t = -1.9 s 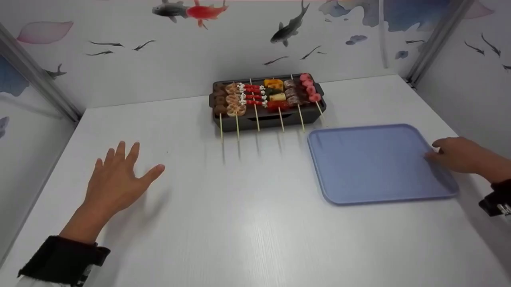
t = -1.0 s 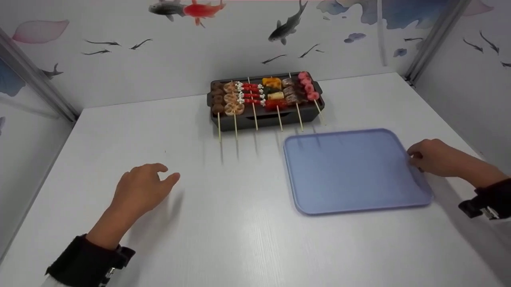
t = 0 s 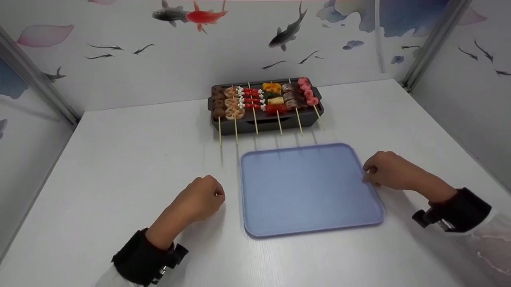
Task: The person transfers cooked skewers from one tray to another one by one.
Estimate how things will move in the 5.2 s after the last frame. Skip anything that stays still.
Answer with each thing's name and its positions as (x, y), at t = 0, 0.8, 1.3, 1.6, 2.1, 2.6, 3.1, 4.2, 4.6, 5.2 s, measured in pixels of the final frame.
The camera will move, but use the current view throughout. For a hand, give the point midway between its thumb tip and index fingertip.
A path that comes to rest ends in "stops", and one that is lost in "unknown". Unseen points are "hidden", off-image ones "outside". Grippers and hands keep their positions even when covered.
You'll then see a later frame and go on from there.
blue plastic tray: (310, 189) (289, 194) (285, 195) stops
pink meatball skewer: (309, 94) (309, 94) (309, 94) (309, 94) (309, 94) (309, 94) (309, 94) (317, 91) (328, 105) (334, 152)
left hand: (226, 202) (219, 204) (215, 207) (216, 206) (216, 204) (217, 203) (217, 203) (218, 191) stops
right hand: (369, 182) (352, 186) (348, 183) (348, 181) (338, 163) (326, 119) (319, 115) (328, 120) (339, 142) (348, 192)

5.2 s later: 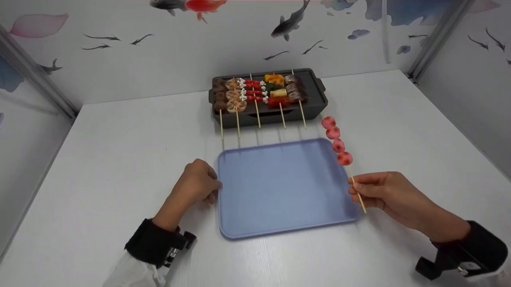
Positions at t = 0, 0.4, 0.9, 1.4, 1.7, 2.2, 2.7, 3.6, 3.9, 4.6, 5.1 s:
pink meatball skewer: (339, 146) (342, 167) (340, 173) stops
fish chunk skewer: (295, 91) (295, 91) (295, 91) (295, 91) (295, 91) (295, 91) (295, 91) (295, 91) (297, 91) (304, 84) (317, 98)
right hand: (352, 186) (354, 205) (354, 215) (360, 217) (360, 197) (331, 146) (311, 114) (304, 114) (305, 113) (313, 112) (325, 135)

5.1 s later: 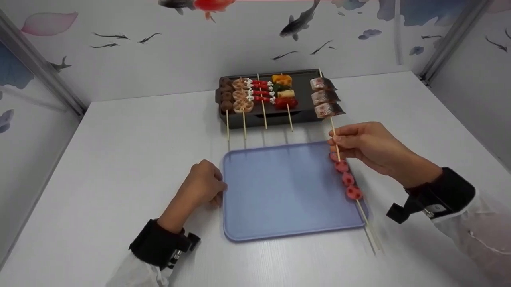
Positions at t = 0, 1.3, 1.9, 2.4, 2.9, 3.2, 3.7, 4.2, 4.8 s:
fish chunk skewer: (326, 100) (330, 178) (327, 181) stops
right hand: (334, 139) (343, 219) (340, 225) (339, 229) (340, 228) (343, 218) (327, 151) (305, 125) (294, 118)

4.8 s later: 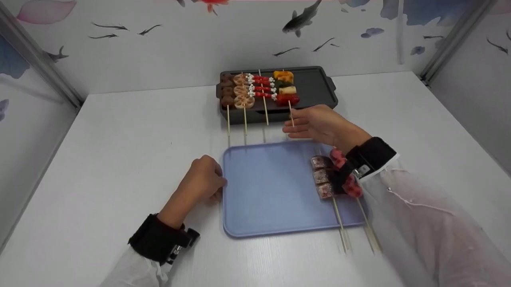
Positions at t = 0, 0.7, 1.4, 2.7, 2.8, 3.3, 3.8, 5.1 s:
mixed vegetable skewer: (287, 90) (292, 85) (300, 105) (307, 181) (307, 181) (306, 186) stops
right hand: (295, 115) (296, 113) (306, 141) (315, 220) (314, 220) (317, 232) (318, 233) (361, 186)

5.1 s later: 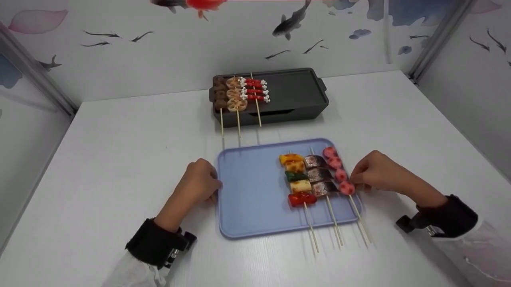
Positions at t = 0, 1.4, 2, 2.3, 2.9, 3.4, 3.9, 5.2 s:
red and white crab stick skewer: (255, 92) (255, 92) (255, 92) (255, 92) (269, 81) (270, 92) (272, 128) (270, 186)
left hand: (222, 186) (250, 114) (260, 108) (261, 111) (277, 106) (283, 126) (284, 173) (283, 230)

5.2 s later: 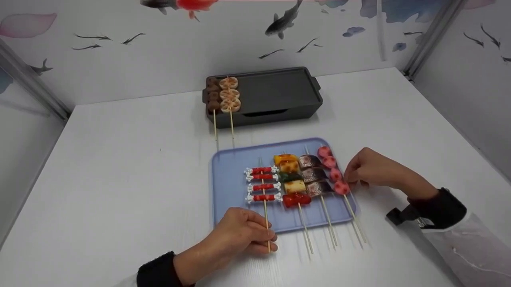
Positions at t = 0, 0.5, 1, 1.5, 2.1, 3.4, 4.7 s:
lotus root slice skewer: (230, 96) (230, 96) (230, 96) (230, 96) (230, 96) (233, 96) (242, 95)
left hand: (277, 232) (279, 232) (277, 234) (276, 227) (261, 155) (245, 118) (259, 134)

